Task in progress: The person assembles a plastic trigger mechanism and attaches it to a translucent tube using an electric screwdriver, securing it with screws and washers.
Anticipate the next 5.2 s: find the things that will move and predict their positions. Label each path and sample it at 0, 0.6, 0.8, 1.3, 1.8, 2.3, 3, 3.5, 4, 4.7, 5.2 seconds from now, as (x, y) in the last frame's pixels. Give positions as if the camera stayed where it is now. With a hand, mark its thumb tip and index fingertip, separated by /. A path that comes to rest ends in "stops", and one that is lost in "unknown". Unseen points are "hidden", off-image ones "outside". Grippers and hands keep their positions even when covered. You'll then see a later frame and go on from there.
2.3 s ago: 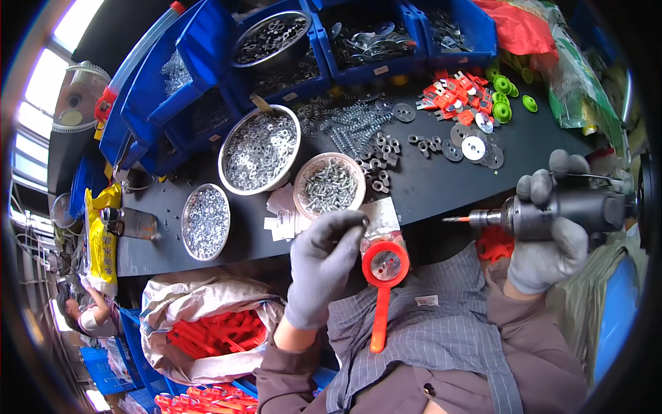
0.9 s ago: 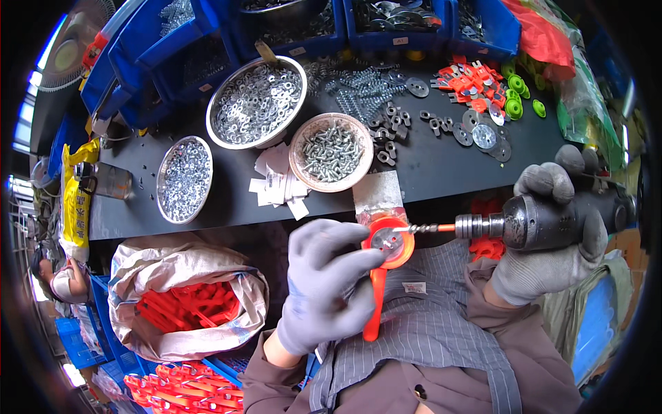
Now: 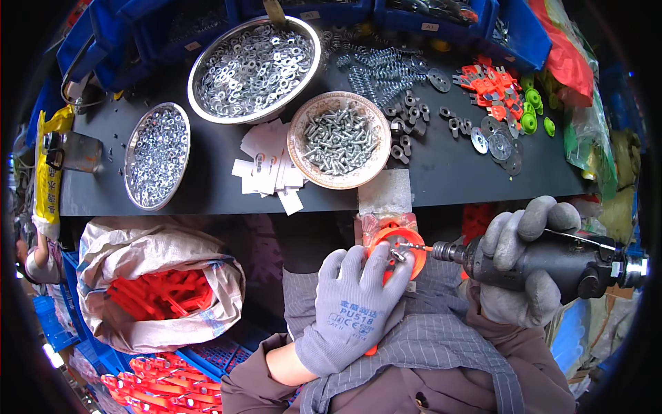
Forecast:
black electric screwdriver: (548, 262) (439, 322) (462, 351) hidden hidden hidden hidden outside outside (580, 201) (574, 171)
orange trigger handle mechanism: (401, 257) (402, 252) (397, 246) (386, 269) (386, 269) (386, 269) (386, 269) (386, 269) (380, 266) (387, 279) (387, 279)
small metal screw: hidden hidden hidden hidden hidden (400, 248) (405, 274) hidden hidden hidden hidden
left hand: (393, 300)/(410, 256) (394, 293)/(403, 261) (393, 301)/(403, 262) (362, 140)/(351, 130) (371, 178)/(365, 169) (387, 251)/(394, 230) (325, 310)/(326, 240) (349, 297)/(358, 292) (375, 329)/(375, 334) (253, 75)/(246, 73) (265, 87)/(272, 56)
right hand: (539, 299)/(562, 193) (417, 334)/(446, 260) (422, 278)/(430, 170) (543, 282)/(560, 193) (601, 281)/(611, 184) (615, 292)/(618, 169) (562, 269)/(561, 196) (466, 332)/(493, 230) (411, 302)/(443, 215) (535, 203)/(548, 197) (550, 191)/(555, 186)

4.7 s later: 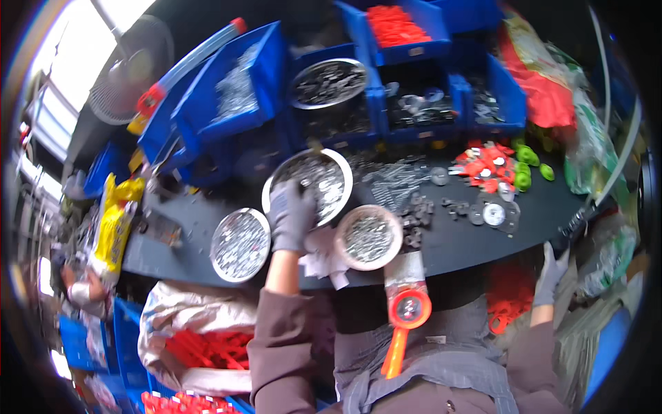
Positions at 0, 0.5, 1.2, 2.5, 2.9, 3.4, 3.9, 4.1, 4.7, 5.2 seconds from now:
black electric screwdriver: (572, 228) (565, 208) stops
green plastic plunger disc: (522, 182) (522, 182) (522, 182) (517, 189) (454, 241) (450, 240) (413, 307) stops
small metal nut: hidden hidden hidden hidden hidden hidden hidden (385, 288) (400, 297) (413, 305)
left hand: (308, 190)/(303, 188) (317, 198)/(320, 174) (300, 187)/(302, 177) (411, 307)/(406, 303) (376, 270)/(375, 242) (249, 237)/(247, 233) (291, 253)/(294, 243) (376, 296)/(379, 287) (394, 327)/(409, 309) (390, 328)/(394, 316)
right hand: (548, 245)/(560, 235) (560, 228)/(567, 221) (555, 231)/(562, 225) (517, 195)/(525, 179) (459, 249)/(458, 227) (450, 253)/(454, 225) (419, 331)/(413, 298) (413, 328)/(410, 297) (409, 328)/(408, 297) (455, 311)/(466, 303)

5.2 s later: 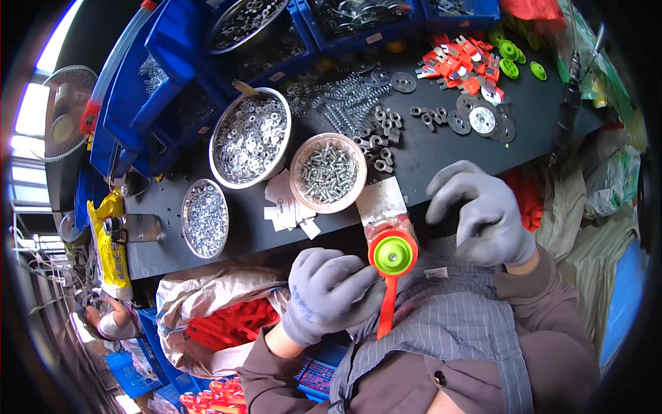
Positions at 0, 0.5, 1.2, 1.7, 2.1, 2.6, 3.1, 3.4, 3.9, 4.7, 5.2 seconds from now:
orange trigger handle mechanism: (392, 273) (392, 273) (392, 273) (392, 273) (392, 273) (392, 273) (392, 273) (400, 270) (391, 288) (378, 303) (327, 321)
green plastic plunger disc: (393, 255) (393, 255) (427, 251) (473, 265) (385, 243) (271, 209) (271, 209) (408, 184) (371, 118) (497, 141) (394, 216)
translucent blue tube: hidden hidden hidden hidden hidden hidden hidden hidden (405, 86) (491, 155) (390, 210)
small metal nut: (392, 256) (392, 256) (426, 253) (472, 269) hidden hidden hidden hidden hidden hidden hidden
left hand: (374, 280)/(373, 269) (373, 232)/(366, 217) (382, 173)/(380, 167) (404, 246)/(406, 243) (402, 291)/(405, 282) (393, 287)/(394, 266) (376, 263)/(354, 234) (415, 247)/(387, 212) (423, 240)/(391, 199) (354, 266)/(325, 237) (318, 290)/(294, 267)
right hand: (448, 255)/(462, 243) (410, 235)/(401, 211) (401, 269)/(385, 222) (486, 262)/(447, 316) (324, 230)/(358, 164) unknown

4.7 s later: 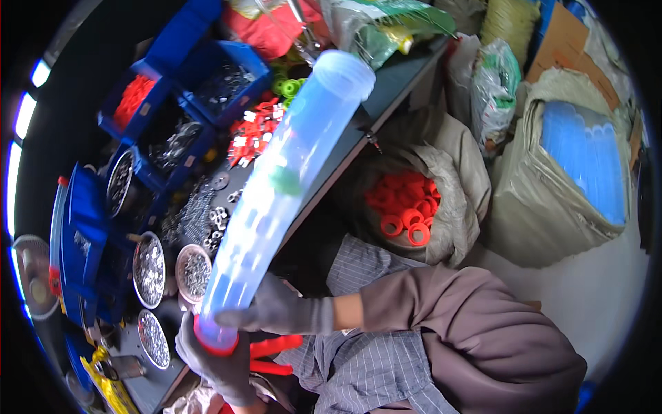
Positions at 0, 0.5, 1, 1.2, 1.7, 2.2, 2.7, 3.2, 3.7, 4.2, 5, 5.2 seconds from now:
orange trigger handle mechanism: (243, 350) (248, 382) (253, 393) (247, 406) (227, 409) (227, 394) (192, 384) (211, 385) (319, 295) (377, 240) (336, 277) (337, 260)
green plastic plunger disc: (283, 180) (266, 283) (307, 300) (313, 355) (285, 319) (267, 290) (225, 356) hidden hidden hidden hidden hidden
translucent blue tube: (274, 197) (266, 285) (307, 301) (322, 351) (289, 320) (265, 298) (282, 280) (106, 396) (241, 361) (322, 313) (290, 336) (286, 339)
orange end cap: hidden (414, 212) (363, 204) (433, 318) (345, 238) (307, 209) (344, 211) hidden (184, 412) (268, 377) (237, 385) (225, 387)
left hand: (234, 331)/(186, 314) (240, 363)/(204, 348) (254, 375)/(225, 353) (266, 399)/(248, 369) (219, 388)/(188, 374) (220, 382)/(189, 372) (231, 367)/(199, 349) (178, 406)/(152, 362) (236, 359)/(232, 344) (211, 324)/(201, 324) (192, 325)/(194, 322) (203, 331)/(204, 325)
right hand: (226, 320)/(213, 283) (413, 208)/(418, 196) (366, 206)/(326, 185) (414, 338)/(344, 304) (338, 242)/(310, 209) (320, 246)/(312, 234) (333, 166)/(337, 180) (279, 279)/(270, 282) (294, 259)/(315, 274) (347, 223)/(355, 214) (286, 281)/(264, 276) (222, 322)/(217, 314)

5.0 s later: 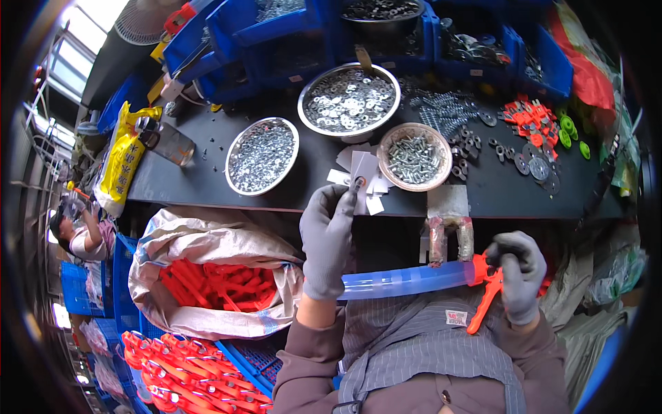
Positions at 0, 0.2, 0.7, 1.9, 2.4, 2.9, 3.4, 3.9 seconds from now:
orange trigger handle mechanism: (488, 279) (502, 269) stops
white logo sticker label: (361, 181) (399, 205) (443, 205) (403, 244) (402, 262) (441, 290) (418, 305) (427, 285)
white sticker backing strip: hidden hidden hidden hidden hidden hidden (393, 267) (325, 246)
left hand: (348, 192)/(348, 191) (378, 218)/(380, 211) (355, 200)/(343, 189) (416, 280)/(412, 272) (416, 289)/(418, 285) (302, 259)/(305, 257) (399, 292)/(403, 286) (324, 264)/(287, 244)
right hand: (500, 257)/(496, 236) (423, 235)/(416, 219) (445, 217)/(438, 225) (429, 281)/(427, 265) (437, 286)/(432, 278) (467, 300)/(461, 293) (443, 322)/(434, 308) (450, 314)/(440, 293)

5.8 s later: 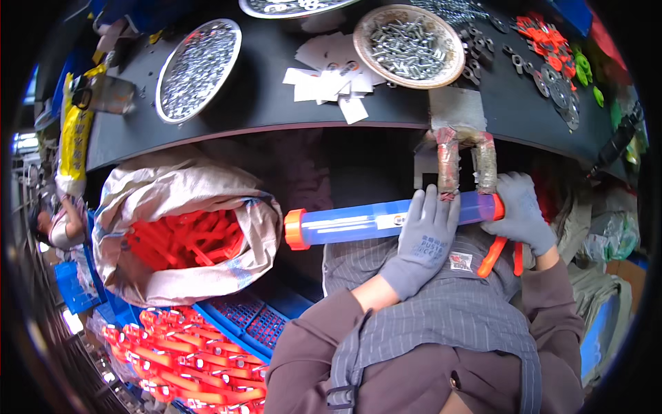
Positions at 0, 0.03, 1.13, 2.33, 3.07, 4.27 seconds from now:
orange trigger handle mechanism: (501, 230) (501, 229) (519, 179) (194, 380) (190, 382) hidden
translucent blue tube: (393, 218) (394, 218) hidden (155, 384) (148, 376) hidden
orange end cap: (296, 230) (298, 228) hidden hidden (153, 389) hidden

